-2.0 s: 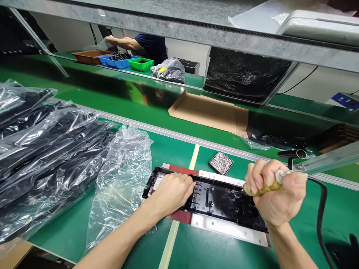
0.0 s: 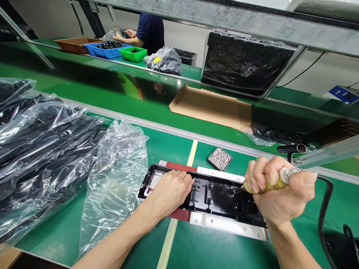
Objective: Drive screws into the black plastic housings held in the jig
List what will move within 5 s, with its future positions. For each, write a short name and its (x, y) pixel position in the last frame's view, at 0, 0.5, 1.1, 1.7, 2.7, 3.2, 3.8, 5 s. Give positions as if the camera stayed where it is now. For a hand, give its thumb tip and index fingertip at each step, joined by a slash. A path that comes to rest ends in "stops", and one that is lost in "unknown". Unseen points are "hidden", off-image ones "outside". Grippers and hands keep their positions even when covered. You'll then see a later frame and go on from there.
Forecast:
left hand: (191, 179)/(186, 187) (191, 179)/(186, 188) (191, 180)/(185, 188) (190, 179)/(186, 188) (190, 179)/(186, 188) (196, 181)/(187, 187) (198, 184)/(187, 187) (197, 184)/(188, 188)
right hand: (308, 163)/(274, 186) (303, 163)/(273, 187) (310, 164)/(276, 188) (308, 168)/(276, 190) (305, 169)/(277, 190) (305, 170)/(276, 190) (305, 170)/(275, 190) (300, 170)/(273, 189)

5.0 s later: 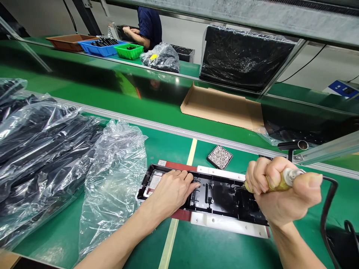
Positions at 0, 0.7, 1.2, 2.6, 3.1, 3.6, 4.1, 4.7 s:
yellow-handled corded tool: (270, 182) (271, 180) (300, 184) (243, 199) (239, 197) (241, 198) (234, 200) (239, 197)
left hand: (198, 183)/(188, 187) (197, 182)/(188, 186) (197, 182)/(188, 186) (198, 183)/(190, 185) (197, 183)/(190, 185) (197, 183)/(190, 185) (197, 184)/(190, 186) (228, 166)/(243, 177)
right hand: (305, 169)/(276, 188) (299, 161)/(277, 183) outside/(325, 190) (293, 160)/(263, 197) (278, 162)/(256, 197) (281, 161)/(262, 199) (265, 168)/(249, 202) (253, 173)/(214, 156)

